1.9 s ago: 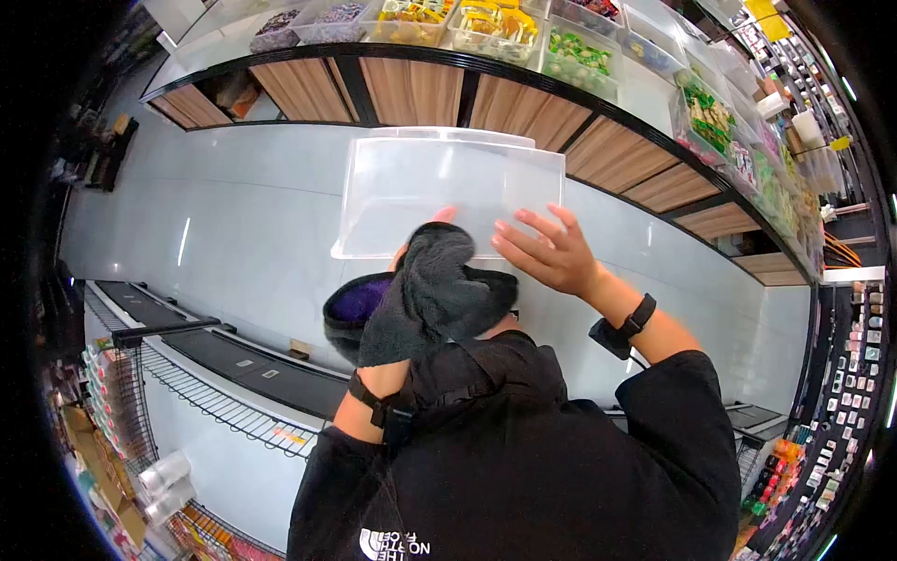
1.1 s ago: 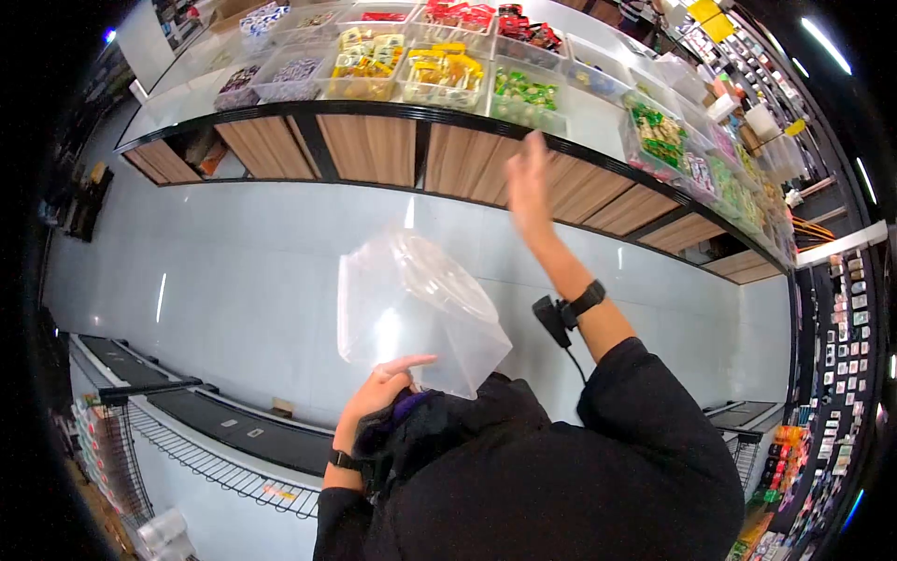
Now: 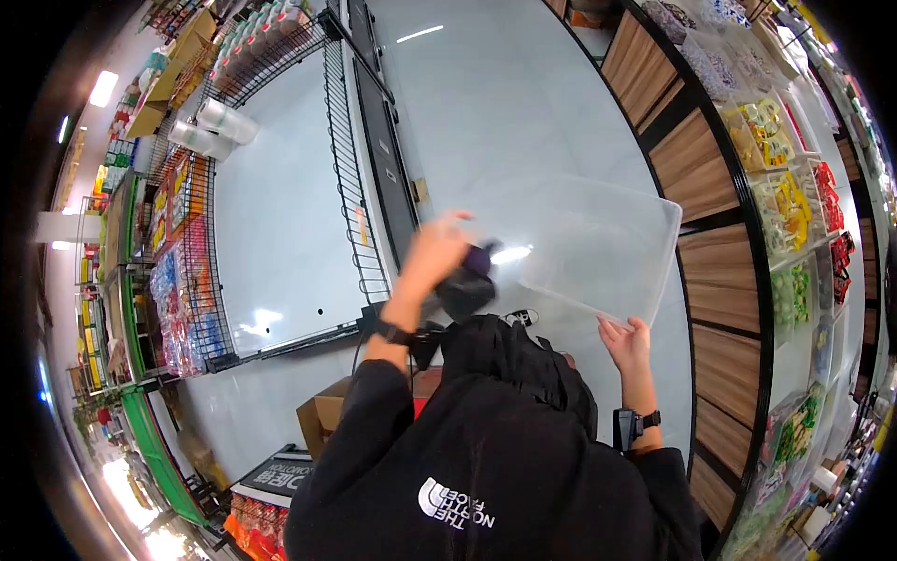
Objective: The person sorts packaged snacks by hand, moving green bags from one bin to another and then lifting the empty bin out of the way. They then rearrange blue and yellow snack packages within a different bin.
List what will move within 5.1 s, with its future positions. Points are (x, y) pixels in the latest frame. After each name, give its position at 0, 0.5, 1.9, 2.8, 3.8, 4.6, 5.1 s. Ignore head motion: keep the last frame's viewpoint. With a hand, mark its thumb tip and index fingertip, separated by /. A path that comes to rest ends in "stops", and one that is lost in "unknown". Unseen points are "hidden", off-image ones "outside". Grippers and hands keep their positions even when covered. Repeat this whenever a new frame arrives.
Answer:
empty clear plastic bin: (596, 252) (630, 289) (735, 332) (768, 371) (794, 342) (797, 352) (824, 384)
dark gray and purple cloth: (467, 282) (310, 277) hidden hidden hidden hidden hidden
clear bin of blue and yellow snacks: (833, 339) (833, 339) (833, 339) (833, 339) (833, 339) (833, 339) (842, 319)
left hand: (431, 217)/(435, 202) (248, 257)/(248, 248) (683, 306)/(690, 290) (771, 353)/(766, 342) (787, 343)/(793, 338) (841, 298)/(843, 297) (826, 318)/(830, 317)
right hand: (633, 316)/(619, 314) (646, 347)/(638, 345) (694, 417)/(689, 397) (755, 406)/(751, 402) (779, 371)/(770, 368) (787, 392)/(783, 387) (816, 426)/(809, 414)

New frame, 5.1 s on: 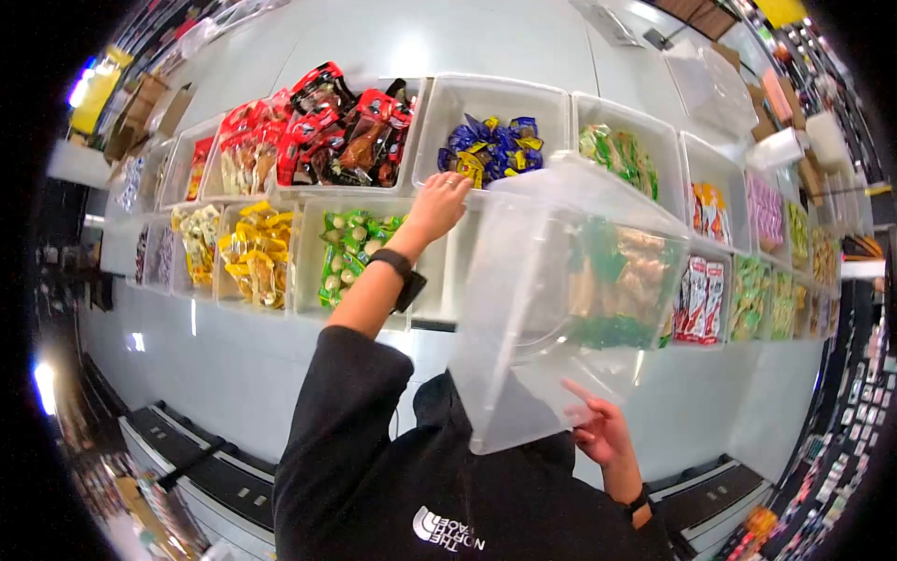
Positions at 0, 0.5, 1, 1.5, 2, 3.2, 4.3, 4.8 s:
empty clear plastic bin: (561, 302) (691, 306) (693, 259) (538, 129) (481, 138) (485, 147) stops
clear bin of blue and yellow snacks: (493, 137) (493, 152) (487, 222) (489, 282) (491, 269) stops
left hand: (463, 202)/(468, 187) (476, 212)/(477, 208) (470, 298)/(471, 295) (465, 347)/(464, 345) (458, 329)/(459, 327) (472, 345)/(467, 329) (425, 336)/(410, 348) (436, 335)/(430, 334)
right hand: (596, 403)/(573, 385) (665, 405)/(656, 396) (687, 358)/(679, 346) (581, 189)/(560, 195) (528, 176)/(511, 186) (512, 297)/(519, 283) (524, 294)/(523, 290) (501, 284)/(506, 276)

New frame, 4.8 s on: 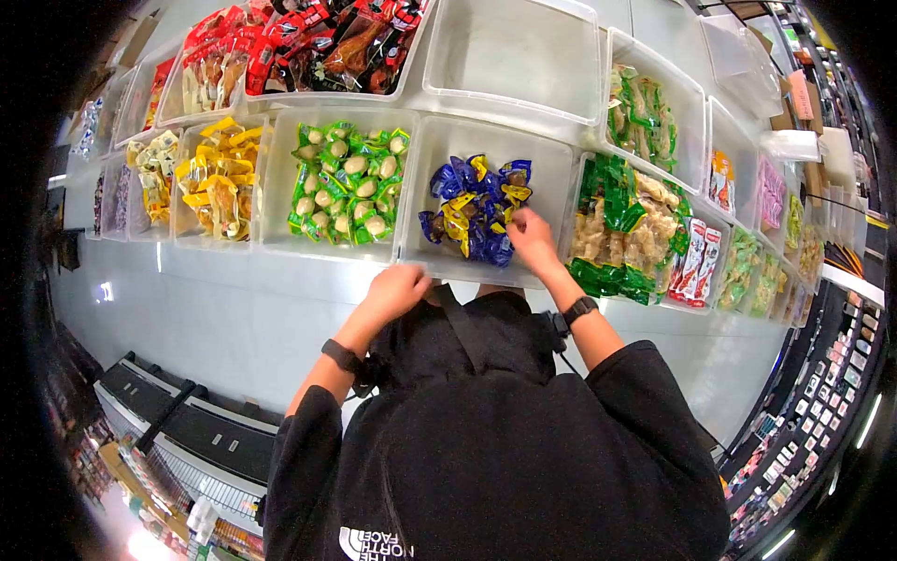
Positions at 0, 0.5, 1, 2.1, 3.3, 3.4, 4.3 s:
blue and yellow snack packet: hidden hidden (487, 164) (462, 170) (446, 168) (444, 168) hidden
blue and yellow snack packet: hidden hidden hidden hidden (465, 193) (460, 196) (457, 168)
left hand: (431, 272)/(422, 270) (441, 238)/(440, 223) (463, 190)/(451, 171) (448, 208)/(449, 200) (450, 177)/(444, 170) (449, 176)/(444, 171) (459, 180)/(451, 160)
right hand: (505, 216)/(510, 207) (472, 164)/(472, 154) (492, 158)/(496, 150) (453, 183)/(452, 180) (464, 169)/(462, 157) (460, 176)/(457, 162) (471, 169)/(471, 150)

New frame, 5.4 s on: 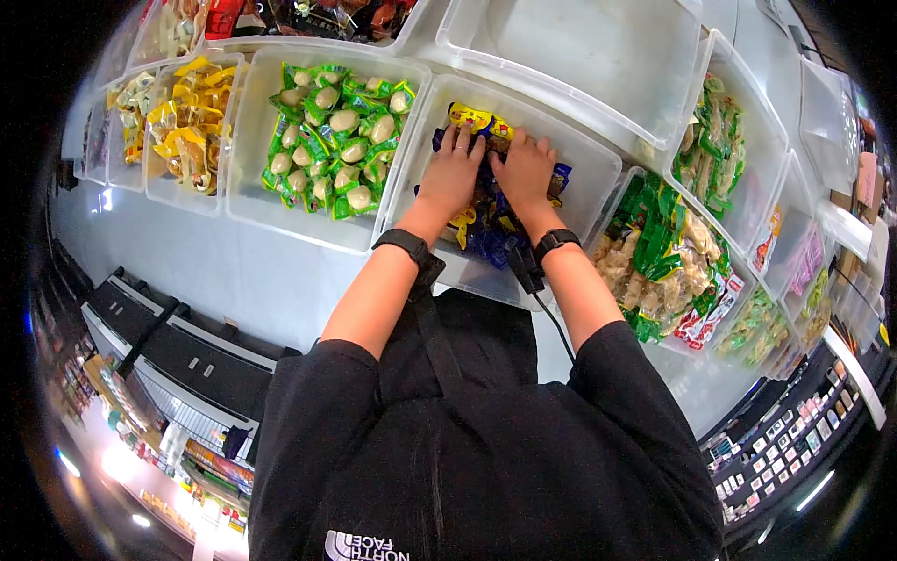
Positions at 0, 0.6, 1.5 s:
left hand: (468, 161)/(478, 135) (491, 205)/(503, 179) (483, 202)/(491, 189)
right hand: (496, 154)/(516, 134) (529, 175)/(545, 152) (532, 159)/(542, 144)

